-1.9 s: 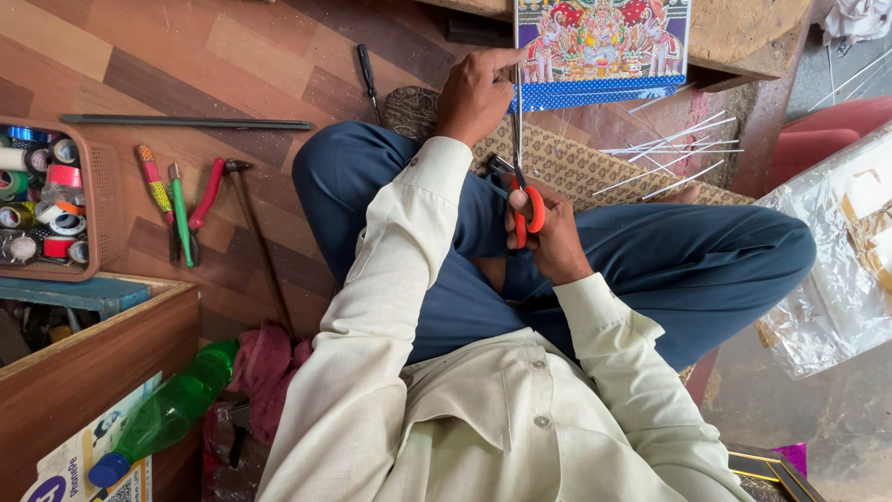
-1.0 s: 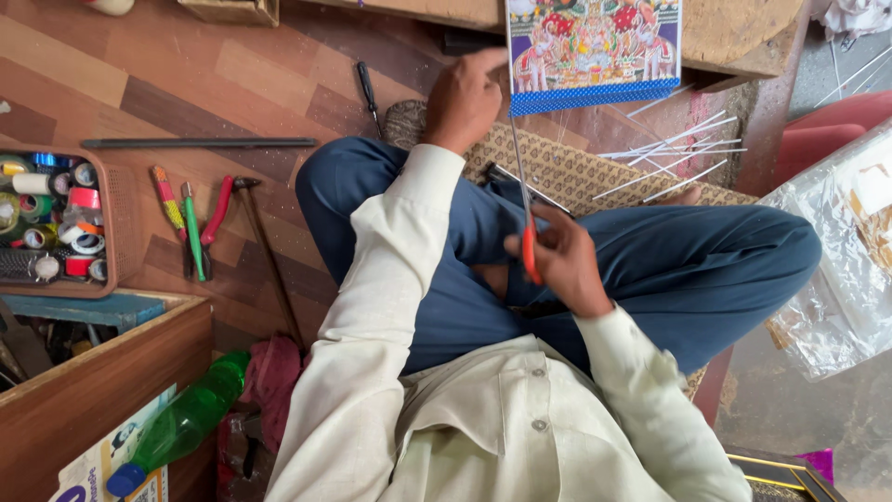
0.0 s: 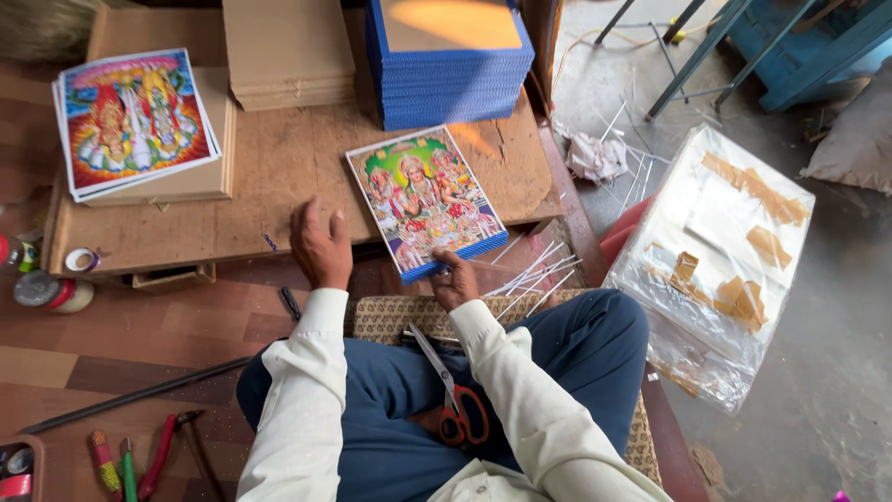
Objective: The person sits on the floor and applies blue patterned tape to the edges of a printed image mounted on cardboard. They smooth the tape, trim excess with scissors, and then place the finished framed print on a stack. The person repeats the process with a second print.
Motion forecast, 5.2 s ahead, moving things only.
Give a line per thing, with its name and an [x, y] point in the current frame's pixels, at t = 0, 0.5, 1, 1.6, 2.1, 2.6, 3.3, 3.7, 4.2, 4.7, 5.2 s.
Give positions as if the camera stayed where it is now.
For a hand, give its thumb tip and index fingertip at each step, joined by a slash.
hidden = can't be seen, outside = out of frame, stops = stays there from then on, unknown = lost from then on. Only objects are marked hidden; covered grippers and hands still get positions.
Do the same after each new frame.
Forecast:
deity print mounted on cardboard: [425, 201] [458, 264] [495, 369] [470, 371] [453, 351] [482, 377] [458, 373] [458, 385] [453, 388] [467, 388] [423, 375]
left hand: [340, 212]/[317, 197] [402, 208]/[304, 144] [330, 389]/[335, 367] [315, 385]/[332, 369] [261, 389]/[290, 356] [294, 394]/[310, 386] [267, 406]/[296, 373] [277, 410]/[294, 398] [288, 408]/[302, 406] [274, 408]/[291, 391] [265, 405]/[286, 379]
right hand: [441, 243]/[441, 238] [539, 276]/[524, 249] [560, 345]/[551, 326] [561, 369]/[588, 296] [526, 366]/[540, 320] [506, 338]/[519, 285] [528, 377]/[533, 331] [483, 363]/[497, 306] [467, 318]/[461, 286] [531, 388]/[525, 382] [568, 355]/[557, 324]

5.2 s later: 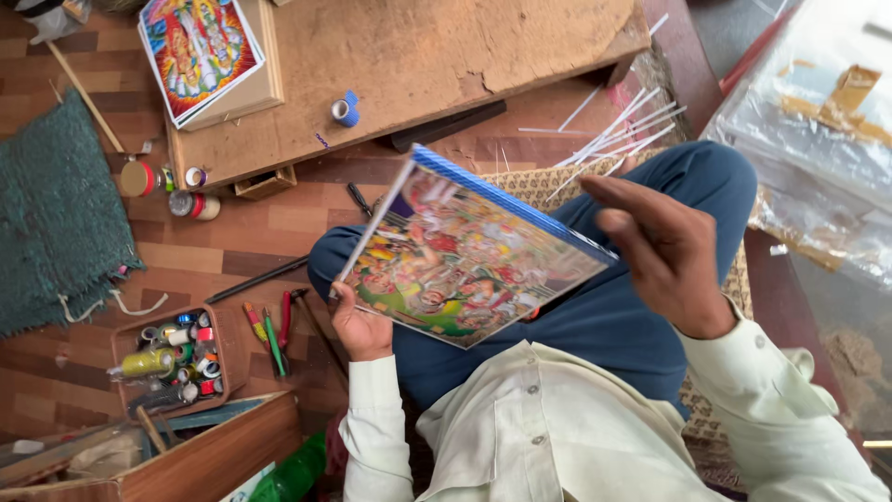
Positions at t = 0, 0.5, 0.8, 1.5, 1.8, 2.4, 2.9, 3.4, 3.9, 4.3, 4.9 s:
deity print mounted on cardboard: [464, 254] [442, 252] [458, 244] [451, 231] [439, 137] [440, 88] [442, 91] [442, 89] [435, 83] [432, 87] [440, 98]
roll of blue patterned tape: [344, 112] [344, 112] [344, 112] [344, 112] [344, 112] [344, 112] [344, 112] [344, 112] [344, 112] [344, 112] [374, 111]
left hand: [336, 283]/[354, 262] [350, 281]/[361, 279] [358, 272]/[364, 284] [357, 263]/[371, 253] [359, 217]/[371, 197] [436, 159]/[434, 156] [436, 168]/[431, 166] [438, 167]/[435, 166] [441, 161]/[438, 158] [391, 132]/[377, 136] [384, 113]/[373, 108]
right hand: [598, 224]/[586, 188] [502, 197]/[477, 147] [527, 180]/[514, 164] [616, 232]/[603, 236] [585, 185]/[570, 191] [556, 97]/[549, 120] [546, 107]/[545, 113] [549, 108]/[555, 92] [551, 102]/[551, 83] [549, 102]/[547, 81] [558, 120]/[569, 109]

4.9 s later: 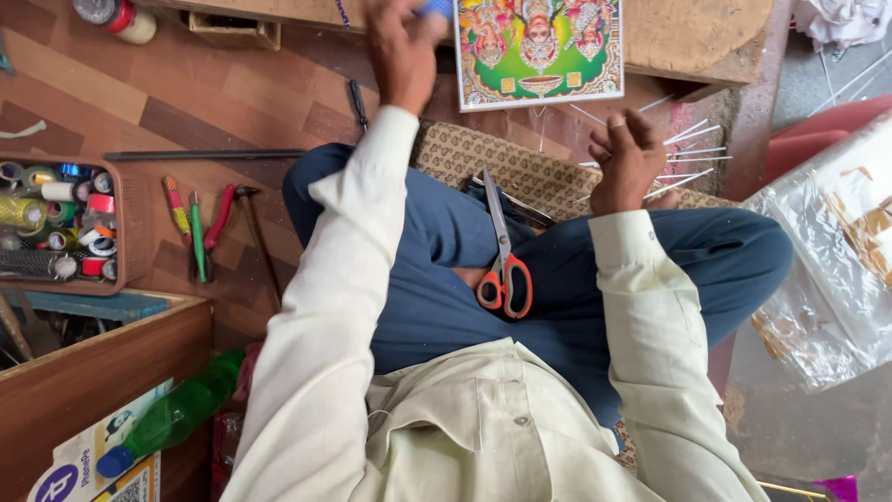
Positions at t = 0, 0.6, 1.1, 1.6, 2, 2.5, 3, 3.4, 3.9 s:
roll of blue patterned tape: [435, 11] [530, 156] [526, 151] [443, 122] stops
left hand: [432, 12]/outside [521, 169]/[520, 151] [539, 172]/[517, 166] [467, 133]/[428, 140] [458, 118]/[450, 118] stops
right hand: [617, 115]/[627, 106] [554, 152]/[544, 142] [545, 148]/[550, 150] [622, 115]/[622, 127] [622, 106]/[620, 120] stops

